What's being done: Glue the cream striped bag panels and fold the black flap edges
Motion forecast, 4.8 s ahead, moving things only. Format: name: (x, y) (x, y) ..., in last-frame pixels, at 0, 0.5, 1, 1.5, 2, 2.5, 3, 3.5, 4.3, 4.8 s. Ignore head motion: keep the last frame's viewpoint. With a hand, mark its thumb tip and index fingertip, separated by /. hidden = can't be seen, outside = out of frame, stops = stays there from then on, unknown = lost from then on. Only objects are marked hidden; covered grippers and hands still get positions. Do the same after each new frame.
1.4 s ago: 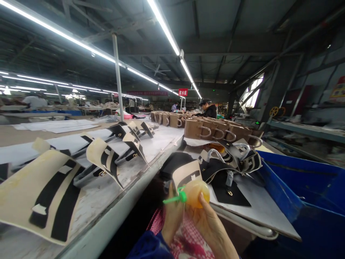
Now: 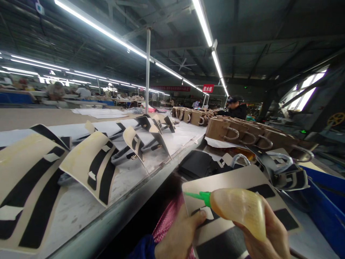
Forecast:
yellow glue bottle with green nozzle: (237, 207) (240, 213) (242, 203) (233, 216) (257, 196) (236, 210) (246, 196) (259, 190) stops
cream panel with black stripes: (229, 218) (226, 219) (223, 212) (220, 205) (219, 208) (220, 208) (214, 210) (209, 208) (209, 212) (209, 212)
right hand: (233, 213)/(234, 204) (236, 212)/(238, 202) (235, 210)/(245, 205) (231, 219)/(236, 215) (243, 195)/(257, 201) (233, 210)/(239, 207) (235, 197)/(246, 196) (243, 190)/(262, 193) (247, 191)/(262, 194) (247, 193)/(259, 192)

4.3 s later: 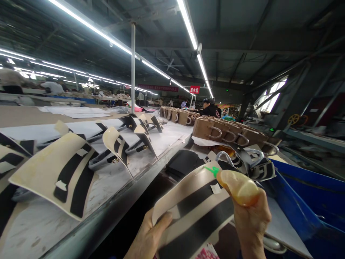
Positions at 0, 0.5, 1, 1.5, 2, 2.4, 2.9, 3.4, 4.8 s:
yellow glue bottle with green nozzle: (238, 187) (239, 185) (243, 186) (244, 182) (250, 185) (247, 183) (281, 193) (255, 196) (243, 151)
cream panel with black stripes: (194, 210) (194, 209) (194, 208) (195, 209) (195, 209) (194, 209) (191, 175) (169, 134) (167, 133)
left hand: (169, 208)/(167, 204) (168, 209)/(165, 205) (166, 209)/(166, 206) (165, 210)/(165, 206) (166, 209)/(166, 205) (166, 209)/(166, 206) (173, 176)/(176, 174) (173, 135)/(168, 131) (209, 188)/(220, 174)
right hand: (227, 185)/(240, 187) (227, 187)/(237, 186) (233, 183)/(247, 188) (233, 178)/(248, 183) (236, 182)/(252, 189) (235, 178)/(250, 186) (276, 186)/(290, 189) (255, 191)/(249, 189) (241, 149)/(235, 147)

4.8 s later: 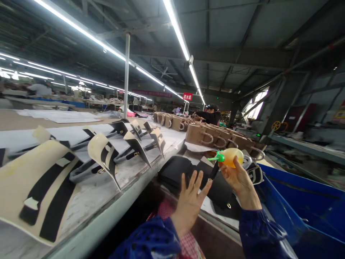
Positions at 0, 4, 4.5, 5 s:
yellow glue bottle with green nozzle: (231, 158) (219, 213) (221, 208) (221, 204)
cream panel with black stripes: (208, 180) (198, 212) (193, 211) (191, 214)
left hand: (200, 196)/(211, 181) (175, 217)/(174, 206) (172, 216)/(171, 207) unknown
right hand: (229, 155)/(225, 154) (214, 210)/(220, 203) (211, 215)/(221, 209) (215, 205)/(223, 200)

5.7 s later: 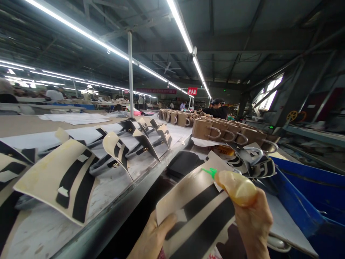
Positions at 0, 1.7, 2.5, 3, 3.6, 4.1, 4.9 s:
yellow glue bottle with green nozzle: (236, 187) (247, 184) (247, 183) (252, 185) (254, 205) (253, 210) (246, 197)
cream panel with black stripes: (197, 209) (198, 214) (199, 215) (197, 210) (188, 183) (194, 157) (209, 159)
left hand: (173, 211)/(172, 207) (169, 218)/(169, 212) (168, 220)/(169, 214) (169, 212)/(168, 208) (180, 183)/(179, 179) (189, 156)/(188, 153) (205, 159)/(203, 157)
right hand: (227, 191)/(238, 192) (238, 185)/(252, 190) (236, 182)/(250, 186) (247, 185)/(253, 184) (252, 202)/(249, 199) (250, 207)/(248, 203) (245, 194)/(240, 191)

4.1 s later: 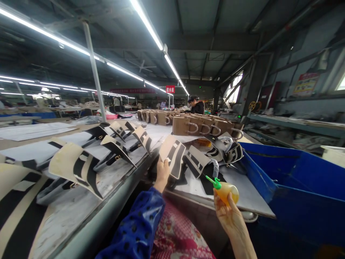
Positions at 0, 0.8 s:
yellow glue bottle with green nozzle: (227, 194) (221, 184)
cream panel with black stripes: (172, 155) (188, 154)
left hand: (168, 155)/(166, 153) (184, 155)/(182, 153)
right hand: (225, 191)/(223, 188) (220, 181)/(216, 179)

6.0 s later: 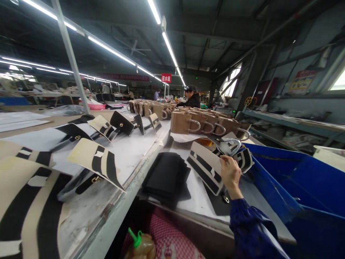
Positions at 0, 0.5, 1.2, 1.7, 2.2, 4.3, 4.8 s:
yellow glue bottle with green nozzle: hidden hidden (168, 228) (180, 240) outside (222, 195) (229, 219)
cream panel with black stripes: (206, 167) (214, 216) (199, 215) (218, 245) (218, 245) (202, 238) outside
right hand: (219, 157)/(222, 156) (229, 179)/(228, 176) (206, 180)/(206, 175) outside/(176, 230) (189, 249)/(181, 240) (221, 201)/(218, 183) (230, 225)/(220, 206)

